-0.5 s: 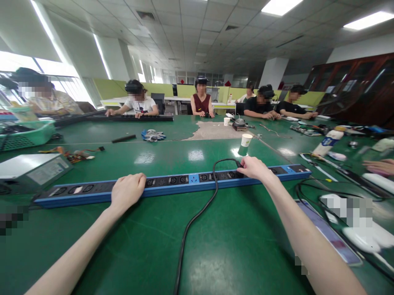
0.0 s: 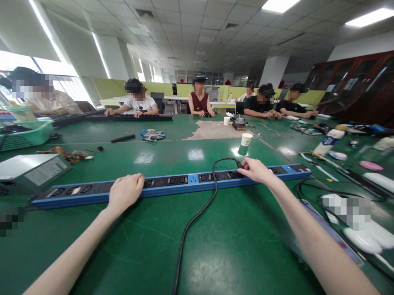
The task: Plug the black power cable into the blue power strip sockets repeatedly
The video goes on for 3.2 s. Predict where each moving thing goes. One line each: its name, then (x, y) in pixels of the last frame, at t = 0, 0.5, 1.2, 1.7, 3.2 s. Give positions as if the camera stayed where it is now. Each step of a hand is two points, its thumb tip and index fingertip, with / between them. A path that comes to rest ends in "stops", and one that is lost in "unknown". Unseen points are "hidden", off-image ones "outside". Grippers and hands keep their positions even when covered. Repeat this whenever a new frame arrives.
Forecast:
black power cable with plug: (201, 211) (201, 211) (201, 210) (210, 213) (229, 214)
right hand: (238, 170)/(243, 169) (239, 164)/(238, 169) (238, 162)/(237, 169) (248, 155)/(249, 164) (265, 173)/(261, 169)

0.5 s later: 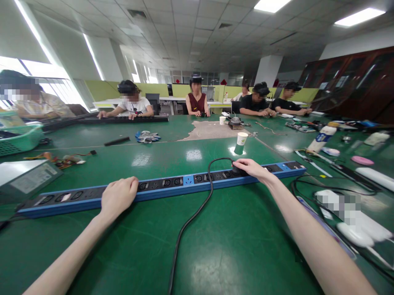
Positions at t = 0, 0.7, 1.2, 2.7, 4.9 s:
black power cable with plug: (197, 212) (198, 211) (207, 214) (226, 214) hidden
right hand: (234, 163)/(233, 169) (232, 162)/(233, 168) (242, 154)/(244, 163) (260, 171)/(256, 168) unknown

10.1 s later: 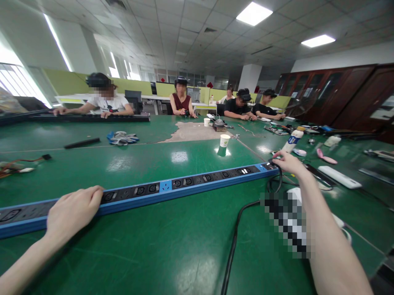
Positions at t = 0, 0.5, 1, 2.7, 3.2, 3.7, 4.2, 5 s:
black power cable with plug: (244, 207) (240, 211) (244, 205) (253, 207) (252, 206) (258, 204) (261, 205) (262, 205)

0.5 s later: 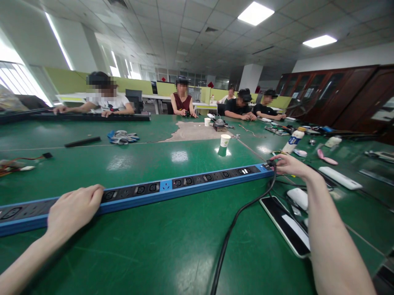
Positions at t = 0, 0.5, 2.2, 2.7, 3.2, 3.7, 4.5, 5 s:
black power cable with plug: (240, 211) (245, 205) (253, 207) (252, 206) (259, 204) (261, 205) stops
right hand: (274, 168)/(270, 162) (269, 158)/(277, 162) (267, 163)/(272, 165) (267, 161)/(272, 163) (276, 159)/(279, 159) (276, 160)/(279, 160) unknown

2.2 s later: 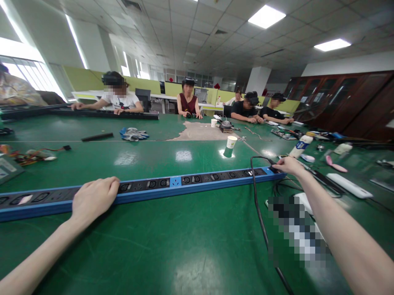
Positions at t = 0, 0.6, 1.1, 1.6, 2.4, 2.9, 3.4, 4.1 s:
black power cable with plug: (258, 209) (257, 208) (264, 206) (267, 208) (267, 208) (268, 208) (261, 197) (147, 220)
left hand: (117, 182)/(118, 186) (117, 182)/(118, 186) (119, 186)/(122, 186) (118, 185)/(120, 186) (118, 185)/(121, 185) (118, 183)/(119, 186) (115, 182)/(118, 187) (133, 171)/(149, 171)
right hand: (274, 166)/(279, 168) (274, 164)/(279, 166) (283, 162)/(286, 163) (283, 163)/(286, 164) unknown

